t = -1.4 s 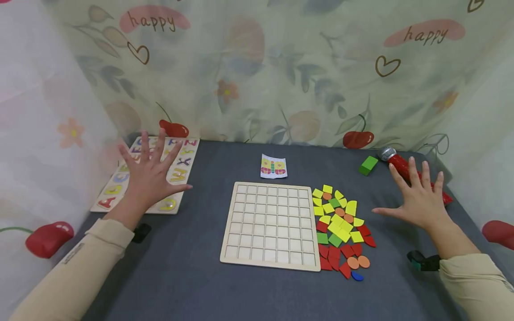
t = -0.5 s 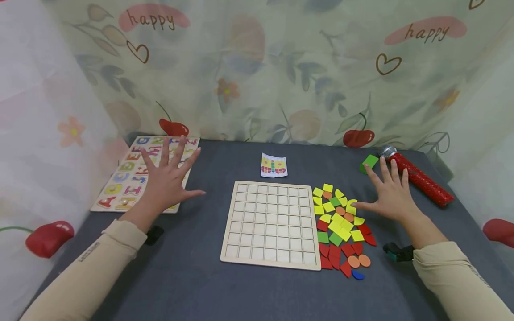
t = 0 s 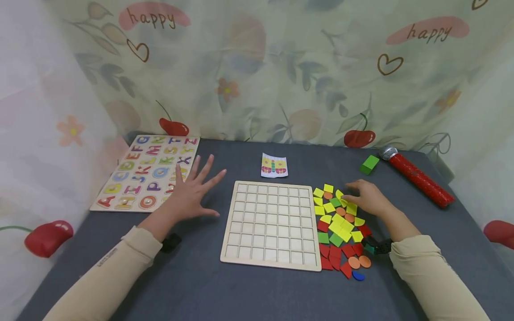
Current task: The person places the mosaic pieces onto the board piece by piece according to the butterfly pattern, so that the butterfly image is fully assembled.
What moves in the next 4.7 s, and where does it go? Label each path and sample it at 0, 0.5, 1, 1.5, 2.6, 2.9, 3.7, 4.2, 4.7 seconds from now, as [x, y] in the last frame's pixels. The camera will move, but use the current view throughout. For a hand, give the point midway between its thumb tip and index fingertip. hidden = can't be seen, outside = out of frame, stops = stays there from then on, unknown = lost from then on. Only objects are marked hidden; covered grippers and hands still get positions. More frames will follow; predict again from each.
yellow rounded mosaic piece: [339, 193] [338, 193] [338, 191] [321, 185] [256, 190] [248, 196] [244, 197] stops
left hand: [224, 191] [241, 213] [241, 221] [240, 225] [243, 226] stops
right hand: [341, 191] [334, 192] [333, 188] [317, 184] [256, 187] [250, 191] [250, 191] [287, 182] [314, 180]

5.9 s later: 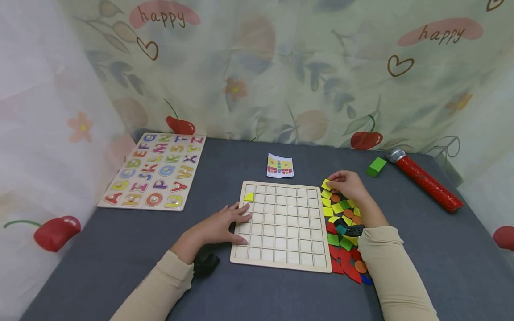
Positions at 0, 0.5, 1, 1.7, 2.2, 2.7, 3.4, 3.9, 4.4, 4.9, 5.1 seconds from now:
yellow square mosaic piece: [326, 185] [299, 186] [275, 189] [258, 196] stops
yellow rounded mosaic piece: [351, 203] [351, 203] [351, 203] [351, 203] [351, 203] [351, 203] [351, 202] [351, 201] [352, 201] [334, 195] [320, 193]
right hand: [325, 181] [298, 182] [275, 185] [259, 192] [259, 194] [277, 193] [333, 190] [347, 198] [349, 197] [332, 190] [318, 187]

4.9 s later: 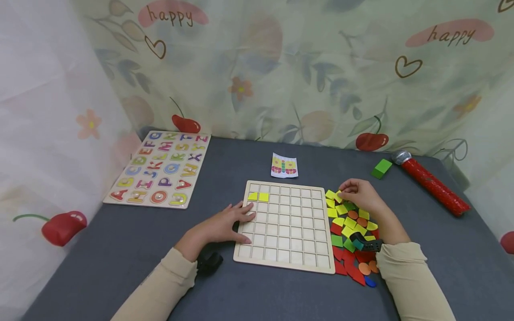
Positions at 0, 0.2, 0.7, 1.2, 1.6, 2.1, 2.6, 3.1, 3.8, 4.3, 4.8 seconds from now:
yellow rounded mosaic piece: [338, 196] [325, 194] [296, 192] [277, 197] stops
orange round mosaic piece: [340, 199] [340, 199] [340, 199] [340, 199] [340, 199] [340, 199] hidden hidden [340, 198] [338, 191] [305, 187]
right hand: [336, 191] [322, 188] [293, 186] [273, 192] [272, 195] [282, 191] [313, 185] [334, 190] [336, 195] [334, 186] [302, 183]

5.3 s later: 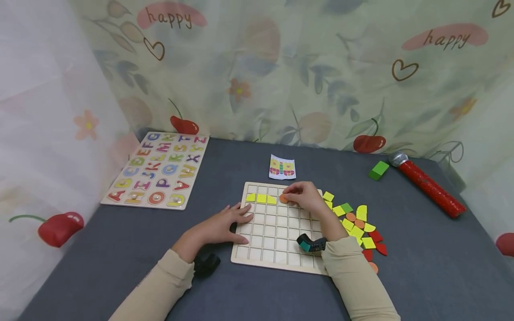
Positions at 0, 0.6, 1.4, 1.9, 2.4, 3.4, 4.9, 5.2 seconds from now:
yellow rounded mosaic piece: [328, 204] [328, 204] [328, 204] [328, 204] [328, 203] [304, 199] [294, 202] [294, 202]
right hand: [283, 193] [282, 197] [319, 195] [329, 200] [327, 202] [302, 194] [318, 187] [328, 190]

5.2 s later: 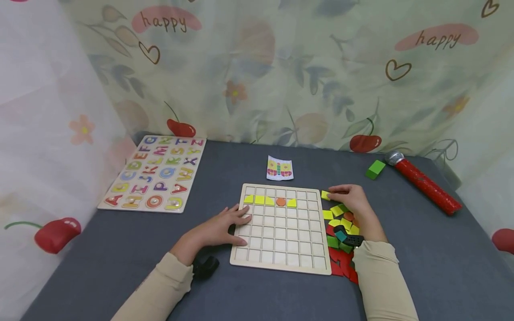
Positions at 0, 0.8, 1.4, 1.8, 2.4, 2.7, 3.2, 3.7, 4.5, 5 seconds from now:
yellow square mosaic piece: [325, 194] [323, 189] [303, 203] stops
yellow rounded mosaic piece: [335, 223] [335, 223] [335, 223] [335, 223] [335, 223] [335, 223] [335, 223] [333, 221] [316, 205] [312, 205]
right hand: [325, 190] [322, 186] [303, 200] [305, 200] [329, 203] [332, 218] [333, 221] [329, 215] [314, 200] [310, 202]

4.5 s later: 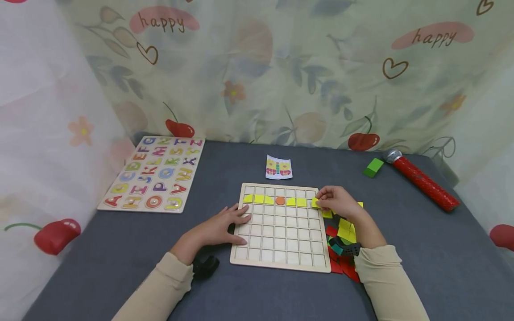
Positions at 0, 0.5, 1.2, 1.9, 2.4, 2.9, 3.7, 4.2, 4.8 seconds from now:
yellow square mosaic piece: [327, 214] [327, 214] [327, 213] [327, 209] [315, 212] stops
orange round mosaic piece: hidden hidden hidden hidden hidden hidden [347, 214] [348, 214] [328, 207]
right hand: [314, 199] [310, 201] [323, 206] [325, 203] [314, 207] [317, 207] [344, 208] [343, 211] [326, 202]

